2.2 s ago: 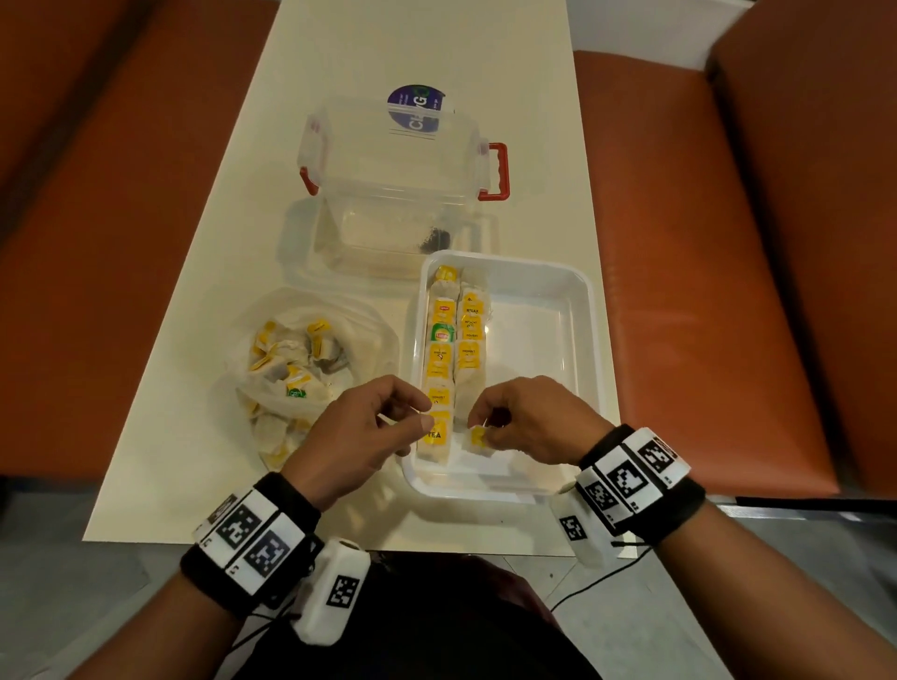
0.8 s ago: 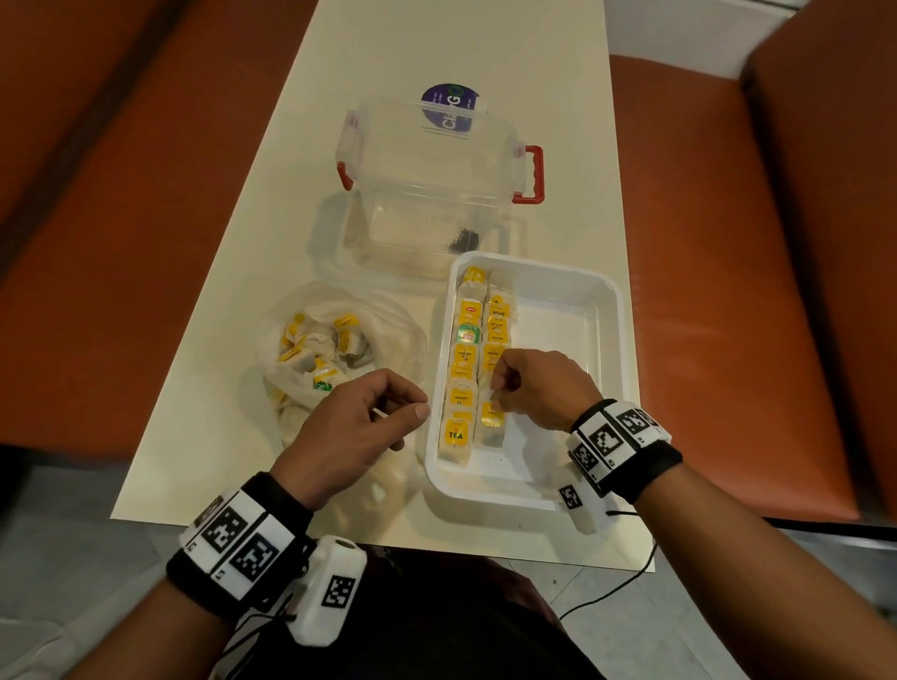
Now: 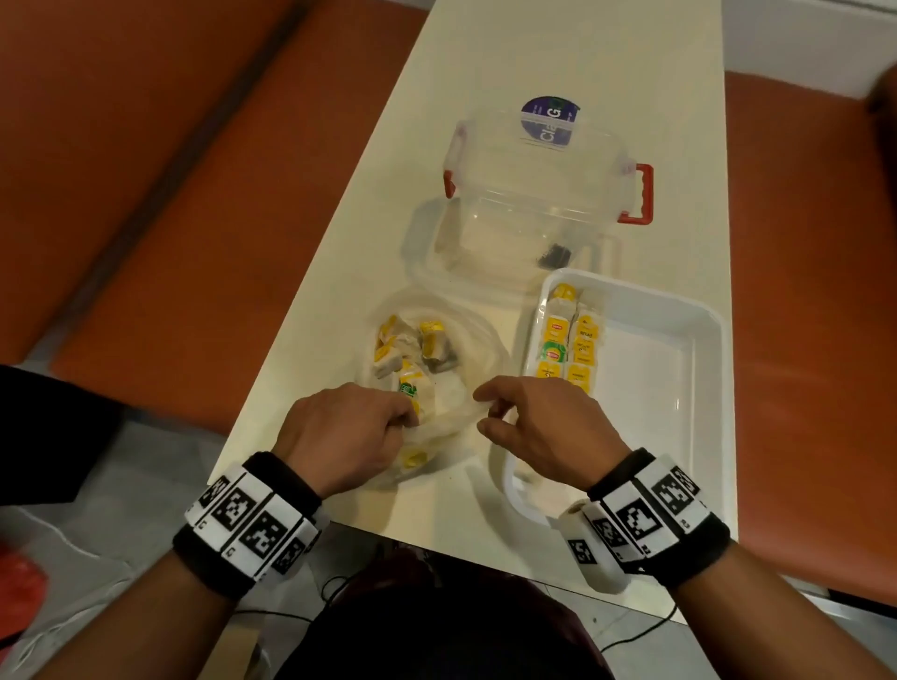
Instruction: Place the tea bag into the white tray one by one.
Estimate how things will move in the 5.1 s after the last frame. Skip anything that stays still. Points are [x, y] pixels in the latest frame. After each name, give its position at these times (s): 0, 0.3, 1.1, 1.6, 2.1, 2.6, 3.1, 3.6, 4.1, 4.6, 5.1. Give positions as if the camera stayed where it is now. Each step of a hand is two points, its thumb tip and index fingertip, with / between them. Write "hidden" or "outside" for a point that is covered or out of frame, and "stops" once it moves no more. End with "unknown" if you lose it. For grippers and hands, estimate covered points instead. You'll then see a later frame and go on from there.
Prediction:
yellow-tag tea bag: hidden hidden [412, 372] [434, 342] [514, 400] [605, 392] [632, 407] [624, 449] [583, 489] [577, 471] [580, 463]
green-tag tea bag: [409, 384] hidden hidden [406, 367] [472, 413] [520, 404] [549, 427] [545, 460] [499, 446] [494, 443] [504, 436]
left hand: [398, 417]/[416, 413] [417, 381]/[443, 365] [422, 383]/[427, 364] [427, 338]/[453, 323] [504, 383]/[500, 370] [557, 352]/[571, 363] [597, 395]/[583, 396] [596, 444]/[579, 434] [540, 414]/[536, 411] [530, 404]/[525, 410] [537, 396]/[536, 403]
right hand: [481, 417]/[472, 391] [473, 424]/[466, 420] [477, 425]/[468, 425] [476, 419]/[470, 414] [527, 382]/[529, 354] [587, 385]/[588, 389] [611, 395]/[607, 385] [610, 431]/[609, 424] [578, 481]/[579, 471] [580, 462]/[579, 453] [585, 457]/[583, 447]

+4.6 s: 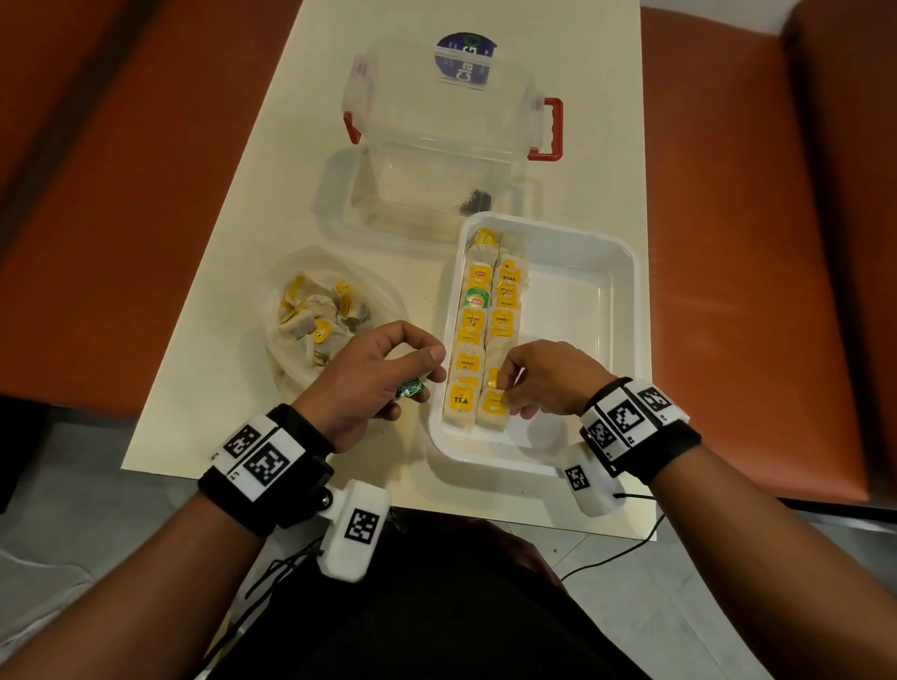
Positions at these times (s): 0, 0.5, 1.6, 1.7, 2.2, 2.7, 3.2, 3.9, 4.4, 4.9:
yellow-tag tea bag: [493, 407] [497, 398] [525, 400] stops
yellow-tag tea bag with red logo: hidden hidden [446, 374] [450, 370] [469, 376] [481, 366] [499, 365] [518, 366] [525, 411] [496, 423]
green-tag tea bag: [409, 388] [419, 381] [465, 358] [470, 350] [466, 364] [463, 379] [459, 394] [471, 385] [437, 379] [412, 399]
plain white tea bag: hidden hidden [435, 344] [438, 337] [446, 367] [450, 352] [449, 367] [471, 356] [452, 353] [424, 378]
left hand: [442, 346]/[437, 353] [447, 337]/[449, 345] [461, 346]/[462, 319] [462, 339]/[460, 312] [466, 337]/[482, 319] [480, 341]/[486, 341] [471, 321]/[498, 339] [488, 355]/[482, 353] [453, 337]/[456, 338] [431, 352]/[437, 362]
right hand: [506, 402]/[504, 393] [511, 396]/[509, 387] [463, 383]/[486, 387] [460, 378]/[479, 388] [488, 365]/[489, 362] [484, 365]/[493, 342] [511, 366]/[509, 336] [531, 367]/[528, 348] [523, 409]/[523, 396] [496, 417]/[493, 406]

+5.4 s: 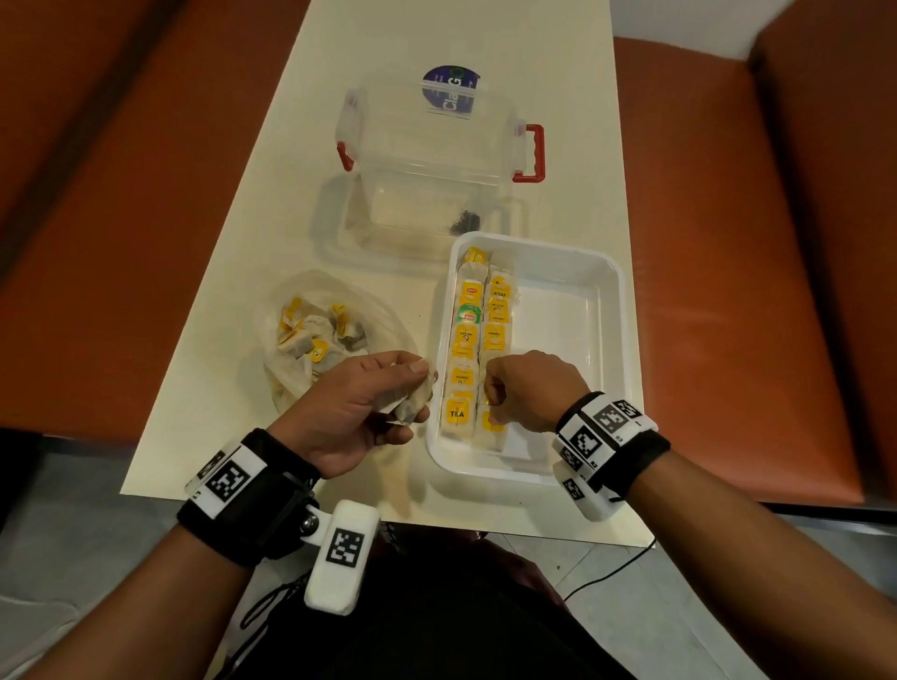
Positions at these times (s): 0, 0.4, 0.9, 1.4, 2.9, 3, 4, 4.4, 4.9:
green-tag tea bag: [406, 408] [406, 393] [472, 365] [463, 373] [477, 341] [477, 340] [517, 339] [533, 330] [540, 281]
left hand: [426, 362]/[429, 375] [431, 349]/[435, 365] [456, 349]/[475, 339] [459, 389]/[477, 349] [460, 316]/[465, 316] [462, 319]/[466, 318] [513, 312]/[523, 325] [533, 304]/[536, 321] [525, 274]/[520, 273]
right hand: [495, 415]/[500, 404] [463, 399]/[477, 369] [494, 353]/[486, 337] [548, 304]/[552, 289] [476, 355]/[490, 325] [477, 355]/[492, 336] [525, 333]/[533, 319] [532, 327]/[543, 314] [547, 274]/[551, 274]

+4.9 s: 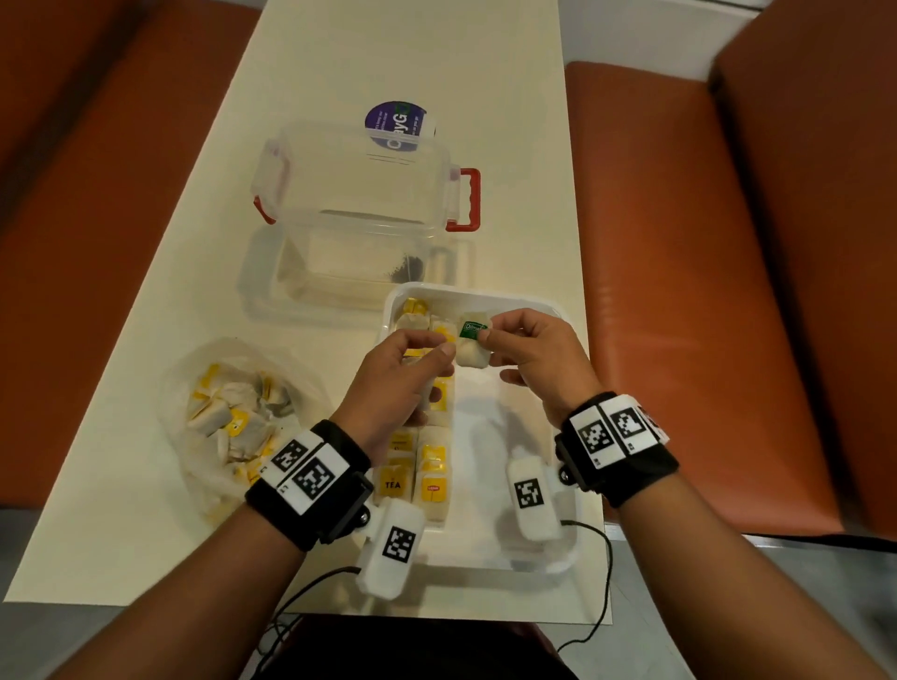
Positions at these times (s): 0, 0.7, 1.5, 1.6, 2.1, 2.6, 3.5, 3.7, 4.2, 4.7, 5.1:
green-tag tea bag: [472, 342] [472, 330] [470, 327] [471, 325] [470, 318] stops
plain white tea bag: hidden [392, 392] [388, 394] [387, 396] [390, 392] [407, 387] [453, 377] [453, 369] [475, 340] stops
left hand: [451, 339]/[450, 335] [399, 390]/[412, 357] [399, 389]/[409, 365] [399, 389]/[409, 365] [387, 401]/[404, 360] [400, 386]/[411, 327] [467, 397]/[461, 384] [458, 382]/[456, 384] [393, 372]/[394, 375] [332, 396]/[332, 399] [298, 390]/[300, 396]
right hand: [481, 333]/[486, 333] [479, 326]/[482, 329] [478, 321]/[491, 323] [483, 320]/[498, 327] [492, 327]/[499, 331] [425, 357]/[432, 354] [462, 380]/[467, 379] [463, 374]/[466, 373] [480, 340]/[487, 345] [473, 338]/[483, 337] [476, 337]/[487, 333]

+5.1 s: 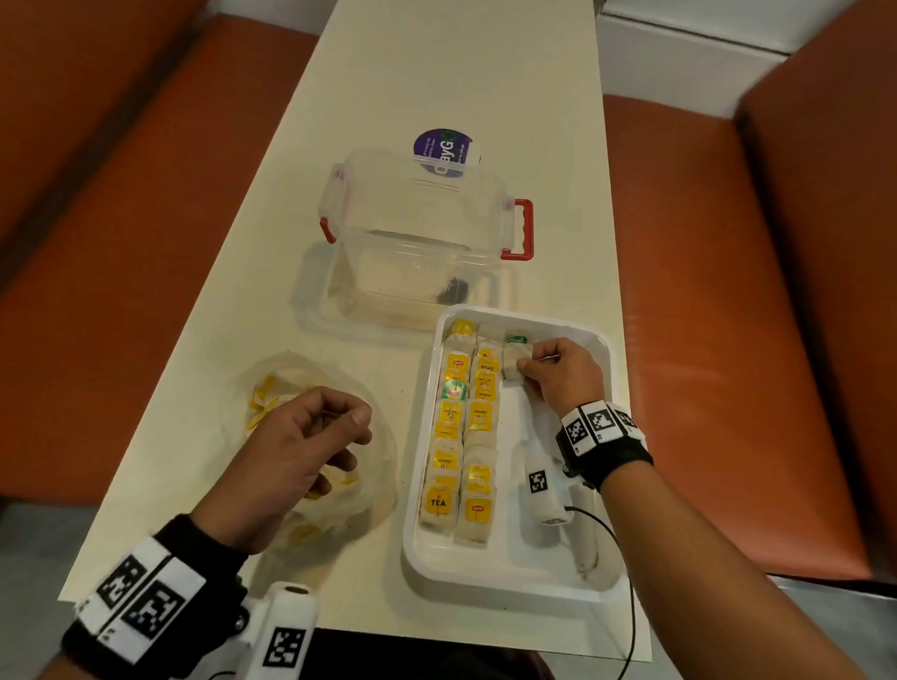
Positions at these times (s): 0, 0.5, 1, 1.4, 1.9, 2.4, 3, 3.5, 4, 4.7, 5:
yellow-tag tea bag: hidden hidden hidden hidden hidden hidden hidden hidden [288, 393] [365, 375] [433, 355]
yellow-tag tea bag: hidden hidden hidden hidden hidden hidden hidden hidden [256, 403] [340, 409] [367, 415]
left hand: [369, 409]/[366, 414] [332, 398]/[336, 404] [275, 414]/[298, 402] [327, 427]/[325, 391] [358, 427]/[351, 378] [335, 409]/[332, 396] [310, 449]/[326, 423] [315, 441]/[316, 430] [289, 366]/[283, 375] [359, 363]/[389, 353] [386, 358]/[413, 368]
right hand: [519, 361]/[531, 358] [521, 361]/[536, 358] [429, 398]/[430, 395] [345, 442]/[359, 414] [369, 445]/[372, 402] [378, 441]/[381, 405] [377, 445]/[378, 401] [381, 446]/[380, 407] [362, 444]/[365, 402] [386, 386]/[390, 381] [452, 346]/[446, 338]

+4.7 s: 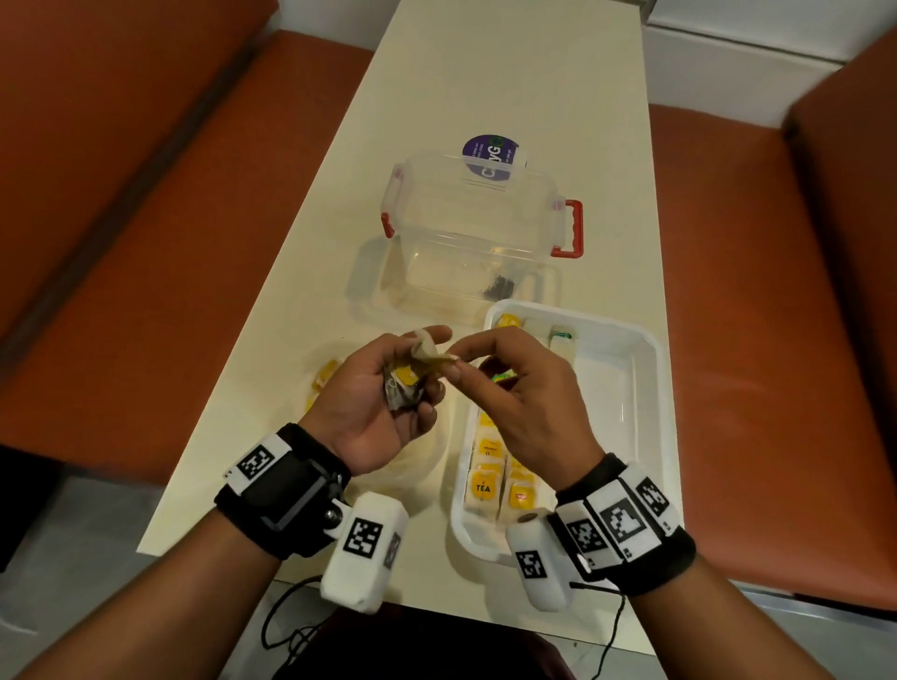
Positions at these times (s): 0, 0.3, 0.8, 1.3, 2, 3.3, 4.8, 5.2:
yellow-tag tea bag: [429, 355] [499, 337] [548, 358] [597, 356] [567, 372] stops
yellow-tag tea bag: [404, 386] [428, 393] [492, 410] [495, 415] [499, 422] [509, 393] [547, 420] [551, 413]
left hand: [423, 344]/[449, 335] [448, 339]/[471, 352] [539, 367]/[532, 377] [546, 382]/[543, 383] [497, 412]/[519, 384] [522, 385]/[517, 370] [554, 420]/[554, 435] [564, 433]/[551, 433]
right hand: [450, 364]/[454, 360] [513, 329]/[507, 322] [543, 355]/[542, 341] [589, 351]/[589, 353] [564, 372]/[569, 370] [571, 355]/[578, 350] [569, 393]/[572, 400] [568, 400]/[570, 396]

